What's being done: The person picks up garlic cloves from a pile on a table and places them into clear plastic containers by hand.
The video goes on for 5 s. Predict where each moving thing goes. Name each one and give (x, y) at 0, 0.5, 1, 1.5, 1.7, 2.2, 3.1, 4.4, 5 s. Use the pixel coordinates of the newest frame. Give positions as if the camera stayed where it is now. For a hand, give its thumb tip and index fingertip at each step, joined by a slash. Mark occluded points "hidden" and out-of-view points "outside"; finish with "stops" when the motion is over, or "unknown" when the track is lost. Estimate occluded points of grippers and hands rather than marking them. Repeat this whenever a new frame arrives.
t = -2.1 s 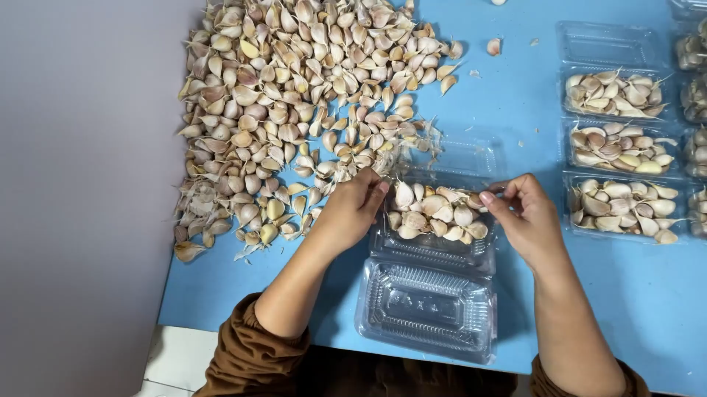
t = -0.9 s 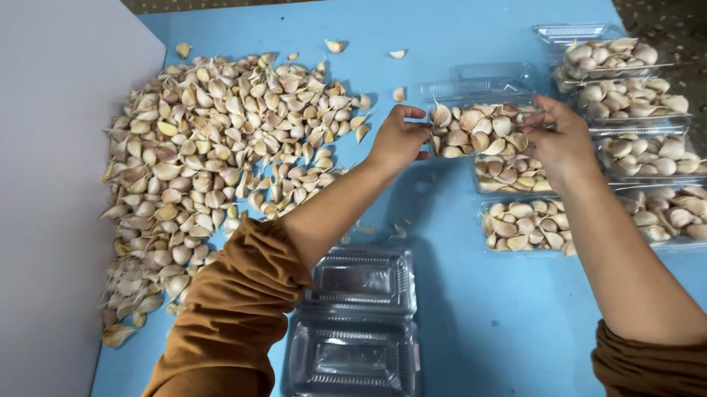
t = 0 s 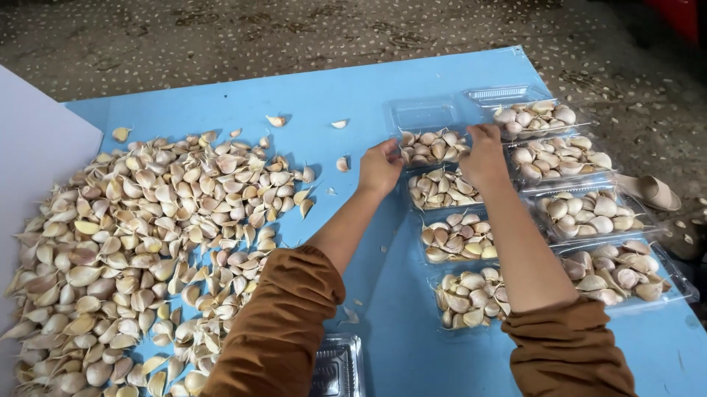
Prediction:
clear plastic clamshell container: (335, 375) (335, 375) (335, 375) (335, 375) (335, 375) (335, 375) outside outside outside
left hand: (400, 159)/(394, 141) (410, 170)/(403, 145) (400, 172)/(404, 152) (342, 259)/(347, 238) (293, 330)/(300, 302) (250, 374)/(258, 348) (240, 366)/(246, 358) (202, 392)/(218, 380) (224, 371)/(223, 371)
right hand: (466, 153)/(471, 130) (464, 169)/(470, 162) (470, 174)/(474, 160) (414, 228)/(412, 201) (343, 324)/(337, 294) (311, 352)/(301, 338) (313, 352)/(312, 356) (314, 351)/(302, 345) (313, 353)/(303, 342)

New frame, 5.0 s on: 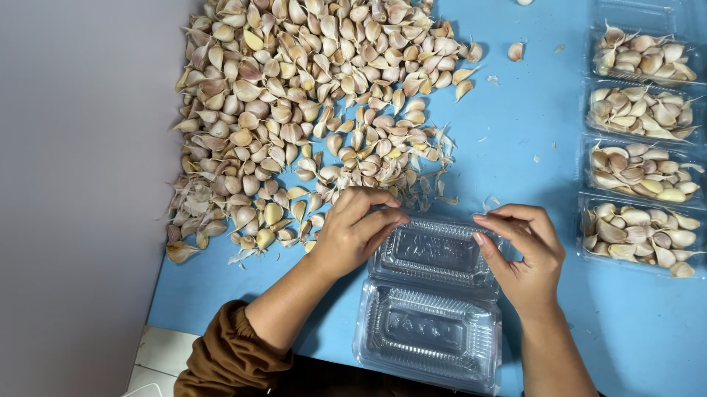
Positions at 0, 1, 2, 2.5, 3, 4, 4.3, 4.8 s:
clear plastic clamshell container: (433, 287) (432, 293) (438, 280) (440, 276) (475, 204) (440, 219) (446, 216) (450, 215)
left hand: (402, 216)/(402, 216) (400, 216)/(407, 215) (394, 238)/(395, 176) (387, 229)/(388, 193) (359, 207)/(391, 194) (386, 240)/(380, 208) (391, 220)/(386, 205) (388, 214)/(389, 203)
right hand: (480, 228)/(478, 216) (469, 238)/(483, 215) (479, 233)/(508, 195) (474, 288)/(463, 263) (506, 228)/(502, 226) (481, 227)/(480, 212) (490, 227)/(492, 213) (494, 232)/(501, 231)

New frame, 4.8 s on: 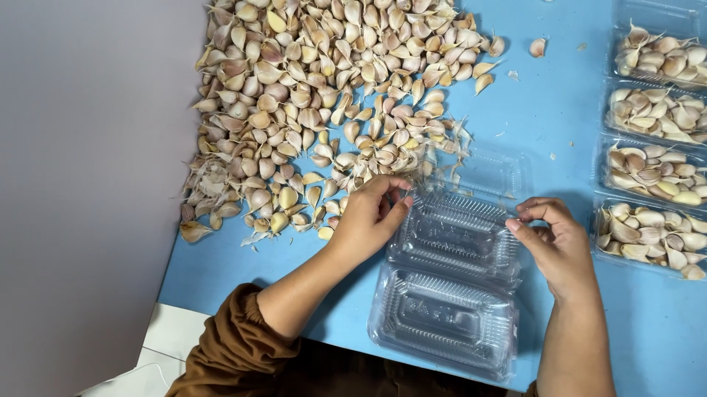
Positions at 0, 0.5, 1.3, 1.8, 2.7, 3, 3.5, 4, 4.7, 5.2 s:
clear plastic clamshell container: (464, 207) (419, 151) (305, 99) (312, 107) (318, 106) (335, 110) (342, 114) (349, 120) (419, 166) (457, 184)
handful of garlic cloves with a large yellowish clove: hidden hidden hidden hidden (424, 101) (445, 124) (466, 127) (463, 133) (547, 163) (448, 202)
left hand: (409, 201)/(410, 189) (358, 163)/(355, 163) (252, 139)/(256, 137) (255, 138)/(260, 137) (259, 137)/(263, 134) (271, 140)/(274, 137) (280, 140)/(284, 138) (287, 139)/(290, 141) (361, 165)/(359, 172) (403, 191)/(399, 190)
right hand: (511, 224)/(518, 223) (493, 181)/(472, 164) (356, 196)/(333, 143) (356, 182)/(338, 158) (456, 62)/(417, 73) (447, 114)/(439, 90) (473, 106)/(463, 103) (454, 147)/(462, 125) (571, 130)/(544, 149) (453, 182)/(432, 187)

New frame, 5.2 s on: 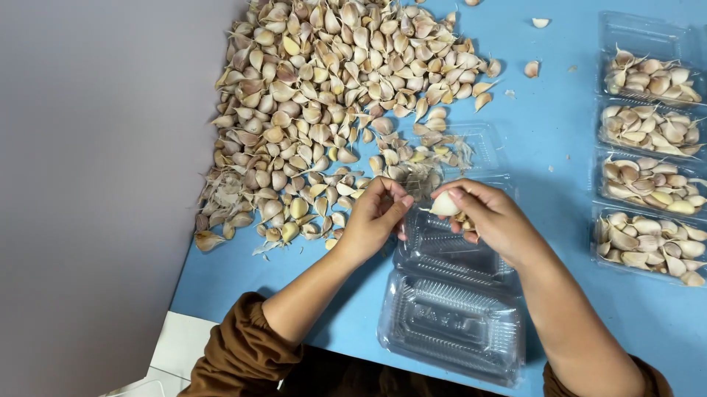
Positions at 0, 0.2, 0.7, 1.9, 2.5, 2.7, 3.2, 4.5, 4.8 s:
handful of garlic cloves with a large yellowish clove: (451, 210) (427, 223) (440, 195) (414, 193) (434, 188) (450, 196) (454, 212) (433, 224) (435, 226)
left hand: (407, 200)/(404, 199) (409, 200)/(405, 199) (411, 202)/(408, 200) (389, 181)/(390, 180) (419, 219)/(399, 185) (427, 228)/(412, 185) (423, 227)/(417, 189) (401, 208)/(402, 181) (383, 197)/(382, 171)
right hand: (455, 190)/(435, 196) (434, 201)/(423, 202) (446, 172)/(412, 161) (402, 189)/(390, 177) (448, 196)/(421, 156) (464, 221)/(440, 169) (459, 214)/(446, 189) (445, 216)/(435, 201) (458, 188)/(451, 178)

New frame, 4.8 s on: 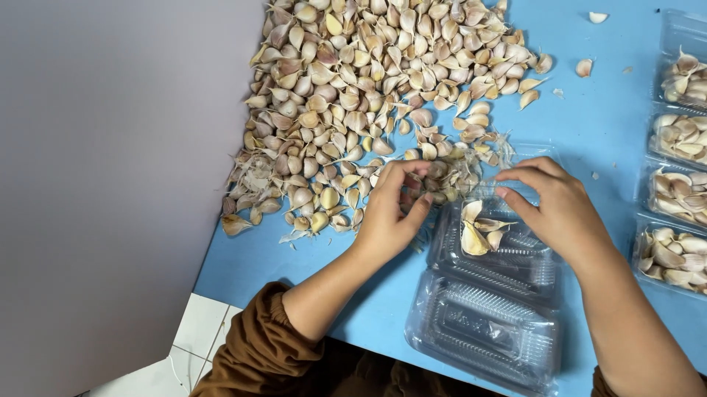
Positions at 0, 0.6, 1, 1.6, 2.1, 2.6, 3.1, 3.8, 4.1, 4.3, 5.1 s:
clear plastic clamshell container: (497, 204) (507, 204) (507, 204) (507, 204) (507, 204) (507, 204) (507, 204) (499, 200) (512, 204) (516, 204) (519, 216)
left hand: (426, 195)/(429, 168) (359, 155)/(358, 138) (359, 159)/(358, 143) (357, 157)/(357, 143) (357, 159)/(356, 144) (355, 158)/(356, 145) (363, 159)/(365, 143) (417, 190)/(415, 147) (455, 198)/(446, 132) (466, 195)/(445, 154) (437, 168)/(449, 157)
right hand: (503, 192)/(495, 180) (418, 205)/(398, 139) (408, 177)/(403, 148) (431, 169)/(442, 175) (423, 204)/(429, 205) (433, 173)/(409, 135) (416, 143)/(408, 137) (470, 155)/(465, 139) (511, 149)/(507, 147) (507, 156)/(507, 144) (509, 167)/(510, 154)

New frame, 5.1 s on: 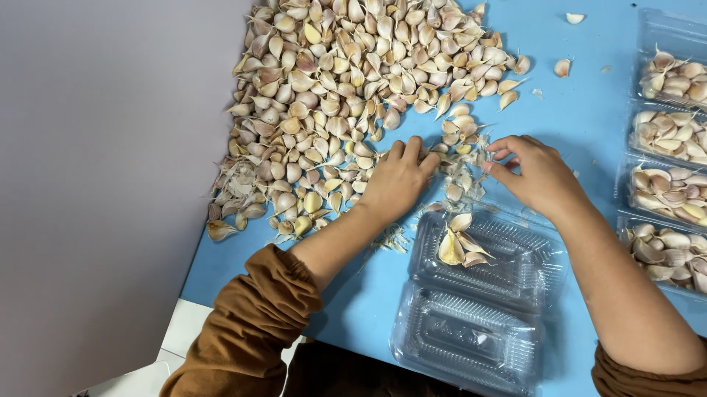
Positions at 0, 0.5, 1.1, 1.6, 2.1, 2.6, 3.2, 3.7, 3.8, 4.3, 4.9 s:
handful of pale garlic cloves: hidden (390, 133) (383, 165) (388, 168) (404, 153) (394, 152) (396, 170) (382, 176) (385, 176) (383, 150) (393, 158)
few pale garlic cloves: hidden hidden hidden (416, 151) (427, 157) (424, 162) (414, 164) (429, 166) (412, 185) (407, 164) (441, 162)
left hand: (418, 169)/(429, 158) (403, 133)/(400, 131) (387, 137)/(391, 142) (393, 134)/(398, 137) (423, 144)/(425, 140) (400, 141)/(408, 138) (409, 145)/(414, 143) (369, 135)/(385, 139) (363, 133)/(383, 136) (384, 140)/(386, 134) (384, 141)/(396, 132)
right hand: (487, 166)/(489, 153) (494, 158)/(491, 138) (429, 176)/(424, 166) (420, 136)/(414, 140) (426, 126)/(418, 140) (411, 151)/(409, 135) (404, 146)/(400, 145) (407, 166)/(395, 157) (393, 196)/(390, 164) (394, 167)/(394, 156) (433, 146)/(429, 146)

